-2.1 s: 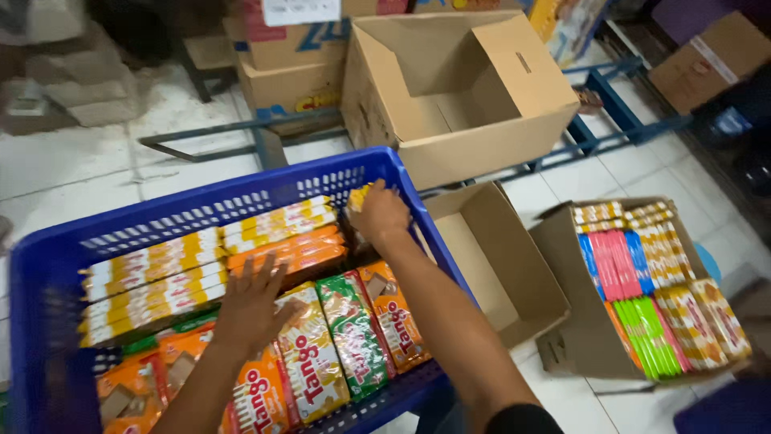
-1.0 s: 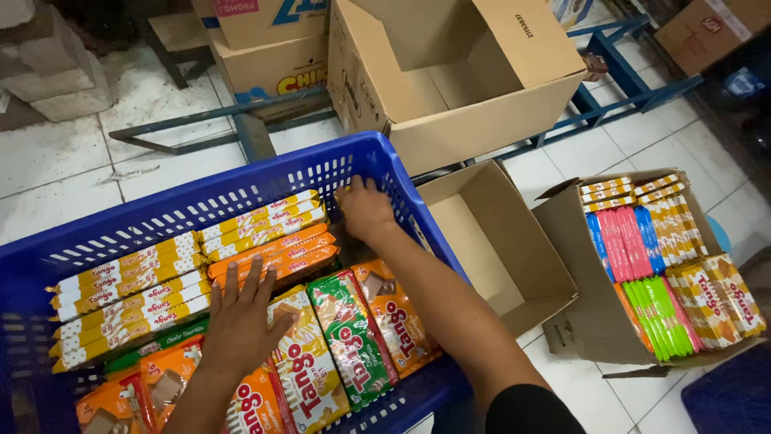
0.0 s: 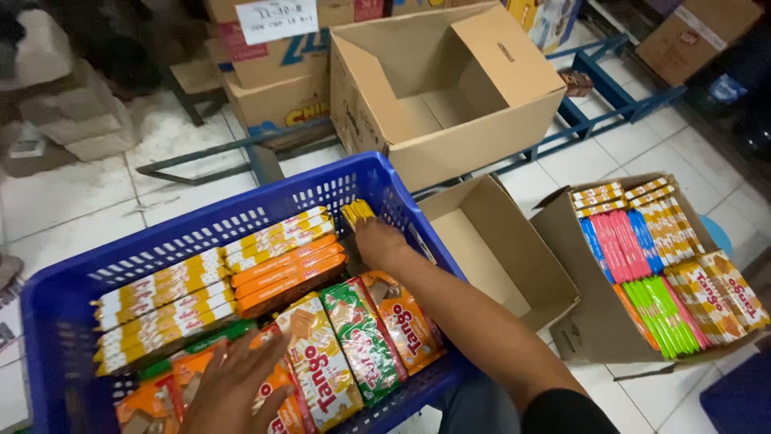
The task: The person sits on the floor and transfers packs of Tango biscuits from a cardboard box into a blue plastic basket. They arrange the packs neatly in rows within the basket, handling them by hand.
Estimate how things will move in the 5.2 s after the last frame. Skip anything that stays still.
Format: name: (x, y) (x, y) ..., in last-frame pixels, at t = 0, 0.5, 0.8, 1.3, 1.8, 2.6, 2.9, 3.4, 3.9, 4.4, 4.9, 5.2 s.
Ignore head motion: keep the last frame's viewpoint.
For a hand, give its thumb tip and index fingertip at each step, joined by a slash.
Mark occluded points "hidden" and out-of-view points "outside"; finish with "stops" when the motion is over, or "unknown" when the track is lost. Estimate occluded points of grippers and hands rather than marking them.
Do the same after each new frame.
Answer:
bunch of yellow-and-white Tango wafer packs: hidden hidden outside outside outside hidden outside (345, 271) (352, 253) stops
left hand: (290, 390)/(288, 334) outside outside outside outside outside outside (354, 408)/(348, 360) (349, 411)/(352, 360) (351, 407)/(352, 357) stops
right hand: (367, 241)/(363, 225) outside outside outside outside outside outside (373, 266)/(347, 216) (374, 255)/(345, 221) (361, 265)/(339, 237) (370, 256)/(344, 236) (365, 253)/(339, 237)

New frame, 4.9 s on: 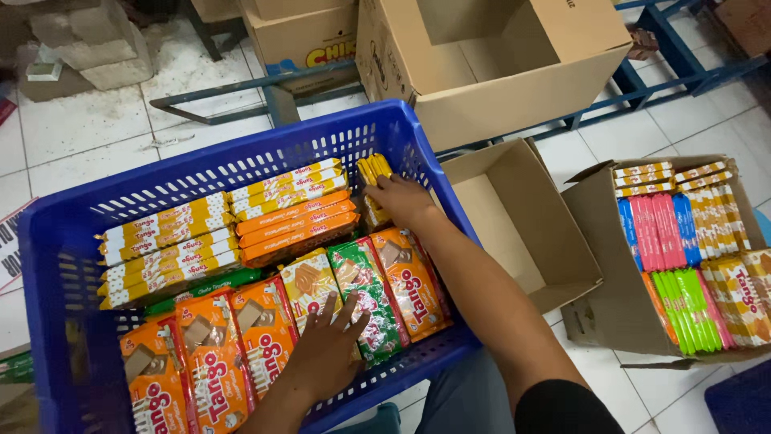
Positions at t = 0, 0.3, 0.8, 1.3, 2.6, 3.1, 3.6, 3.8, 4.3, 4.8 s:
bunch of yellow-and-white Tango wafer packs: (377, 207) (376, 210) (375, 214) (373, 213) (372, 213) (372, 213) (373, 205) (370, 191) (371, 187) (376, 183)
left hand: (360, 363)/(368, 315) (364, 364)/(368, 314) (362, 362)/(370, 314) (364, 364)/(370, 315) (365, 364)/(369, 315) (364, 363)/(370, 316) (365, 365)/(370, 314) (364, 364)/(370, 315) (339, 243)/(332, 196) (294, 246)/(317, 191)
right hand: (392, 217)/(368, 192) (388, 213)/(362, 193) (383, 211)/(362, 205) (382, 219)/(357, 201) (385, 217)/(365, 196) (384, 218)/(366, 200) (375, 224)/(374, 190) (362, 208)/(375, 176) (357, 203)/(385, 177) (371, 179)/(401, 160)

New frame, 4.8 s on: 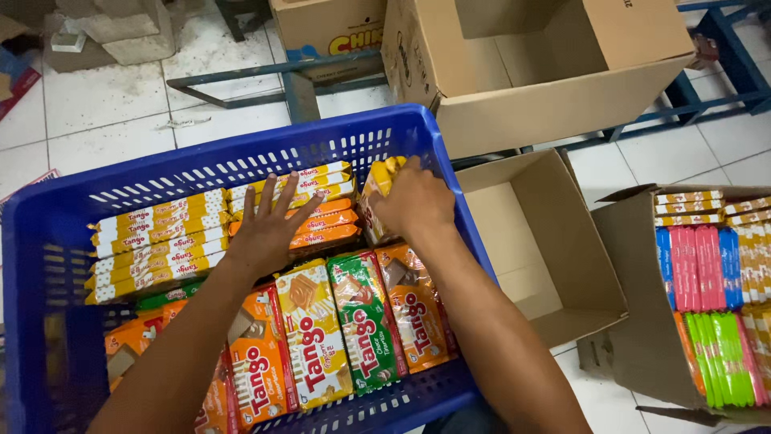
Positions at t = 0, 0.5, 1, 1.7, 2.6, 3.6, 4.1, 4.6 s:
bunch of yellow-and-white Tango wafer packs: (381, 197) (365, 184) (363, 183) (370, 183) (421, 161) (462, 226) (467, 247) (480, 181)
left hand: (289, 253)/(317, 197) (289, 252)/(316, 196) (292, 254)/(313, 201) (293, 257)/(315, 202) (362, 240)/(345, 216) (364, 238)/(368, 228) (361, 248)/(354, 239) (373, 218)/(380, 194)
right hand: (374, 193)/(411, 173) (355, 187)/(387, 173) (353, 190)/(381, 171) (358, 191)/(386, 173) (427, 154)/(473, 136) (492, 208)/(500, 197) (500, 225)/(497, 218) (519, 164)/(531, 154)

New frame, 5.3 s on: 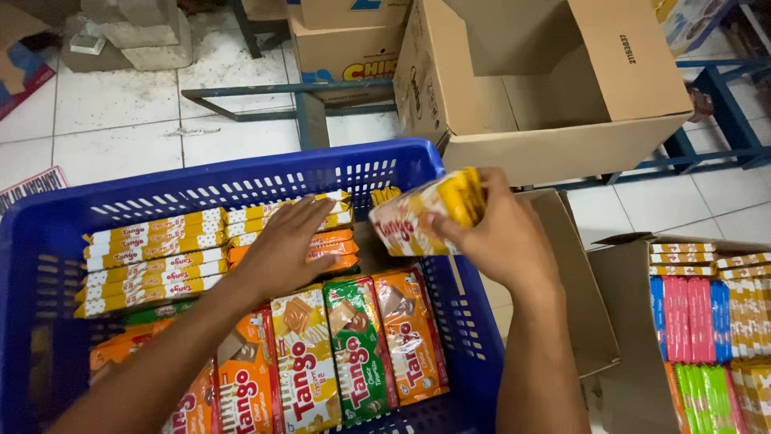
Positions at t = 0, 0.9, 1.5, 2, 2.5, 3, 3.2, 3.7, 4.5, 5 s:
bunch of yellow Tango wafer packs: (384, 197) (378, 203) (376, 209) (374, 211) (376, 213) hidden hidden hidden (387, 204) (387, 204)
bunch of yellow-and-white Tango wafer packs: (425, 216) (157, 320) (182, 327) (180, 329) (178, 335) (400, 221) (444, 208) (413, 228) (386, 229) (388, 237)
left hand: (337, 259)/(336, 206) (174, 366)/(154, 333) (189, 370)/(167, 324) (191, 372)/(173, 325) (199, 370)/(184, 330) (393, 267)/(369, 192) (378, 234)/(396, 186) (368, 200)/(368, 204) (273, 314)/(280, 311) unknown
right hand: (431, 221)/(472, 179) (381, 228)/(387, 200) (390, 208)/(383, 195) (378, 208)/(382, 196) (394, 207)/(388, 189) (399, 275)/(413, 178) (434, 242)/(451, 170) (416, 259)/(414, 197) (394, 226)/(392, 220) (407, 231)/(399, 224)

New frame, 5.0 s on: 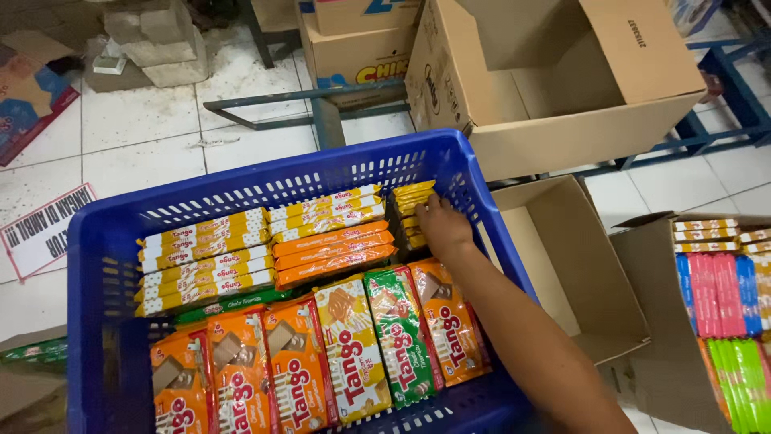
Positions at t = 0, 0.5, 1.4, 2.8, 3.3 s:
right hand: (437, 222)/(428, 216) (427, 284)/(414, 259) outside (202, 361)/(209, 323) (204, 348)/(211, 315)

